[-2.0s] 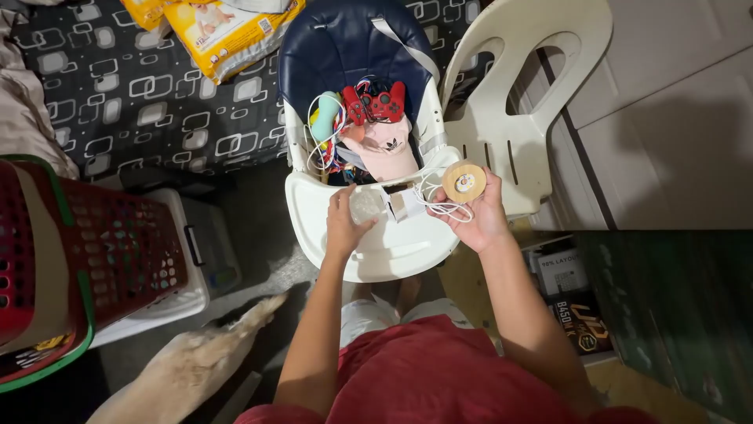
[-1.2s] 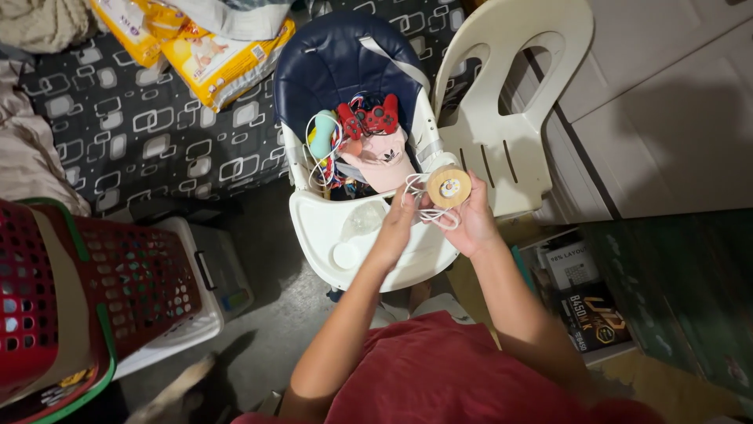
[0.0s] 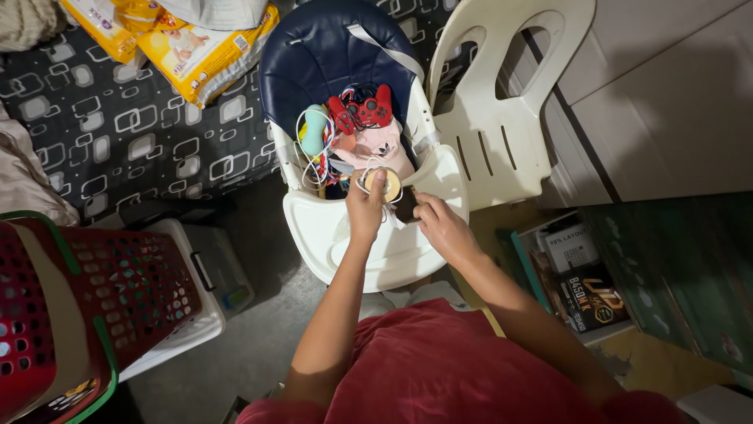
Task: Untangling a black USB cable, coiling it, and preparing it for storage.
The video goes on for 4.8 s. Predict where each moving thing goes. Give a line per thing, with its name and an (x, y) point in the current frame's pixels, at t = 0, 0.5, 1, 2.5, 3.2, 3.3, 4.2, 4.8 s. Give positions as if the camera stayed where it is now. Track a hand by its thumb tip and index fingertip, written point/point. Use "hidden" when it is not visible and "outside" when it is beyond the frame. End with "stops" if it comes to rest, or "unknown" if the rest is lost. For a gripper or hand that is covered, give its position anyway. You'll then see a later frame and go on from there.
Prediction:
round wooden lamp base with white cord: (381, 185) (404, 182) (406, 195) (398, 205) (404, 210) (408, 209) hidden hidden
small white cardboard box: (406, 207) (409, 213) (406, 216) (401, 208) (404, 211) (407, 214) (404, 217) (407, 223)
left hand: (379, 173)/(378, 176) (415, 183)/(398, 172) (406, 200)/(399, 182) (374, 209)/(375, 200) (388, 209)/(400, 199) (408, 204)/(411, 196) (408, 231)/(406, 223) (409, 223)/(418, 208)
right hand: (421, 226)/(419, 214) (422, 223)/(416, 217) (420, 226)/(414, 217) (422, 227)/(416, 224) (422, 225)/(412, 220) (421, 225)/(413, 221) (419, 228)/(410, 223) (418, 233)/(410, 228)

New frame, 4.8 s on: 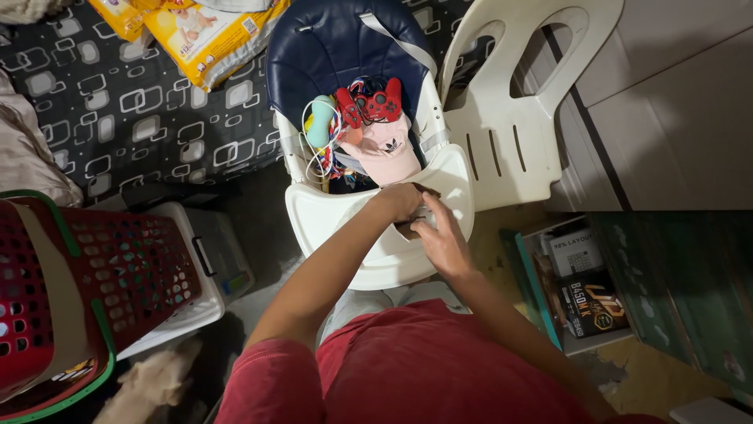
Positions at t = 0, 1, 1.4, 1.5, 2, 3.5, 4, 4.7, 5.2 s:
small white cardboard box: (412, 219) (411, 214) (409, 209) (409, 206) (408, 200) (406, 203) (404, 203) (402, 204) (400, 196)
left hand: (413, 219)/(423, 205) (409, 211)/(412, 206) (404, 213)/(414, 211) (410, 211)/(414, 201) (397, 197)/(402, 187) (400, 258)/(406, 249) (398, 258)/(402, 248) (394, 252)/(392, 242) (390, 255)/(390, 240)
right hand: (423, 230)/(415, 225) (425, 236)/(414, 227) (424, 237)/(413, 227) (425, 238)/(412, 227) (426, 241)/(411, 227) (403, 207)/(399, 190) (396, 213)/(391, 184) (383, 206)/(375, 190) (381, 223)/(351, 205)

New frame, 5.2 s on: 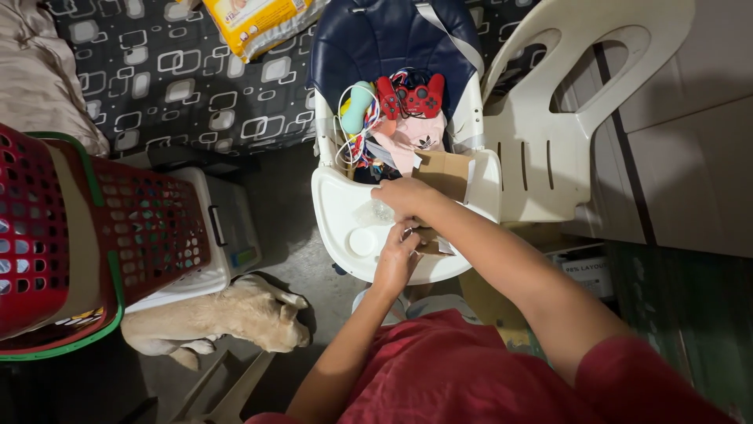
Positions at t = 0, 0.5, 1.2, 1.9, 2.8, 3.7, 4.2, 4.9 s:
small white cardboard box: (437, 198) (437, 196) (435, 206) (440, 207) (443, 206) (438, 204) (440, 188) (450, 176)
bubble-wrapped ball: (379, 211) (369, 208) (427, 197) (441, 205) (438, 202) (445, 190) (457, 173) (481, 142)
left hand: (416, 256)/(419, 241) (415, 255)/(418, 240) (420, 253)/(420, 240) (435, 234)/(411, 185) (430, 234)/(411, 169) (429, 220)/(416, 181) (432, 199)/(429, 186) (444, 173)/(445, 156)
right hand: (411, 222)/(382, 199) (380, 230)/(358, 191) (423, 191)/(423, 184) (455, 195)/(444, 185) (446, 229)/(449, 202) (475, 223)/(491, 204) (464, 207)/(465, 195) (471, 214)/(480, 202)

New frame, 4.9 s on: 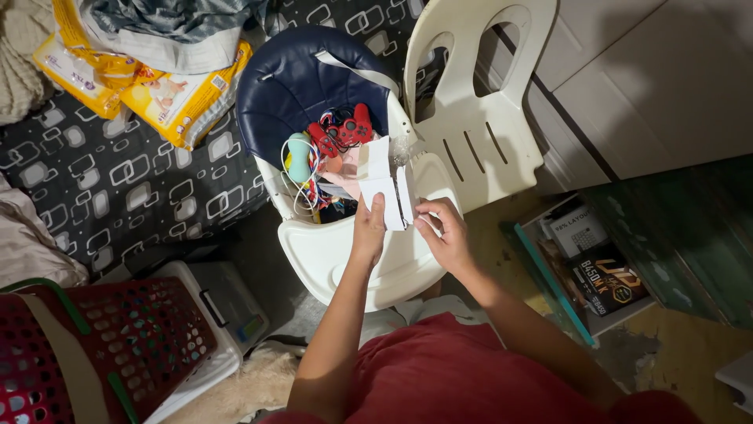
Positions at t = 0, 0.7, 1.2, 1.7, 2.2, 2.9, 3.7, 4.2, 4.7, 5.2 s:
small white cardboard box: (386, 194) (387, 184) (399, 188) (401, 183) (404, 178) (398, 179) (410, 178) (405, 183) (405, 177) (410, 176)
bubble-wrapped ball: (400, 157) (398, 142) (414, 144) (413, 137) (413, 144) (409, 141) (427, 137) (425, 130) (422, 123) hidden
left hand: (379, 194)/(379, 177) (374, 184)/(379, 170) (391, 188)/(390, 172) (391, 182)/(390, 167) (429, 205)/(395, 164) (424, 203)/(397, 170) (433, 199)/(405, 162) (417, 193)/(395, 163) (405, 180)/(391, 154) (408, 176)/(402, 158)
right hand: (416, 222)/(419, 209) (411, 220)/(425, 194) (421, 210)/(434, 174) (432, 205)/(437, 173) (441, 205)/(441, 175) (438, 215)/(443, 185) (436, 206)/(448, 178) (439, 207)/(438, 183) (436, 217)/(432, 187) (431, 225)/(434, 200)

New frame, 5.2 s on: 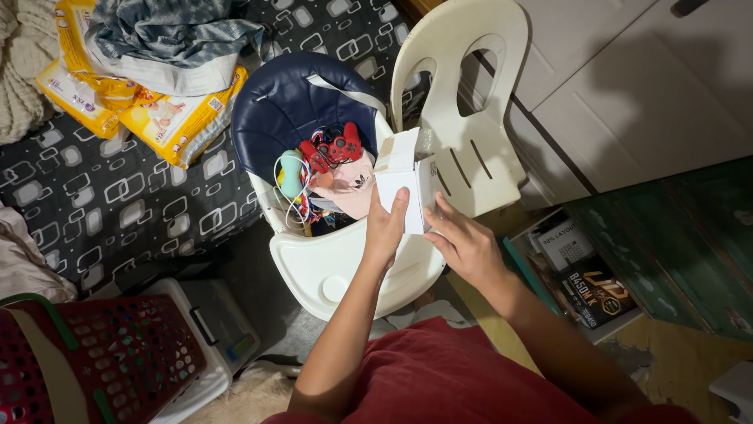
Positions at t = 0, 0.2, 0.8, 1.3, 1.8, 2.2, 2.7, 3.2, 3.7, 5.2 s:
small white cardboard box: (405, 188) (412, 197) (441, 210) (482, 233) (517, 237) (546, 238) (554, 246) (566, 246) (604, 267) (581, 269)
bubble-wrapped ball: hidden hidden hidden (490, 218) (534, 225) (572, 231) hidden hidden hidden hidden
left hand: (403, 189)/(397, 171) (409, 196)/(399, 177) (450, 241)/(424, 184) (483, 260)/(450, 195) (507, 259)/(515, 220) (530, 257)/(536, 215) (535, 256)/(559, 232) (556, 261)/(571, 220) (600, 289)/(612, 233) (587, 252)/(581, 242)
right hand: (427, 235)/(428, 211) (437, 229)/(435, 219) (442, 250)/(440, 231) (499, 259)/(528, 222) (513, 251)/(548, 230) (552, 249)/(581, 255) (562, 270)/(572, 261) (577, 254)/(613, 213) (621, 280)/(630, 270) (587, 264)/(586, 267)

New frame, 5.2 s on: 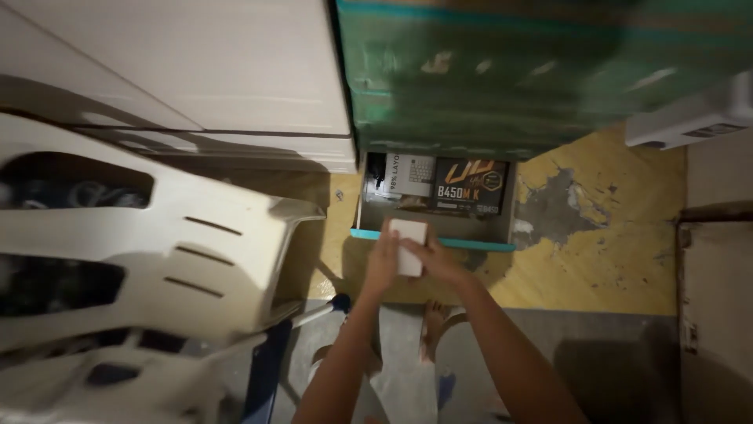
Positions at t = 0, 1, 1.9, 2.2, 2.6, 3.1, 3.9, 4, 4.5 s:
small white cardboard box: (408, 245) (388, 190) (390, 197) (386, 196) (385, 202) (397, 198) stops
bundled black cable: (375, 168) (375, 168) (375, 168) (375, 168) (375, 168) (391, 169) (419, 170) (418, 172) (431, 164)
left hand: (394, 233)/(387, 216) (395, 193)/(379, 200) (391, 199)/(385, 206) (386, 201)/(382, 212) (390, 200)/(392, 198) (401, 199)/(399, 198) stops
right hand: (406, 240)/(418, 222) (392, 184)/(393, 174) (421, 192)/(415, 197) (426, 192)/(425, 195) (408, 193)/(409, 202) (387, 168)/(400, 157) (428, 169)/(423, 167) (425, 172)/(419, 168) (453, 160)/(440, 155)

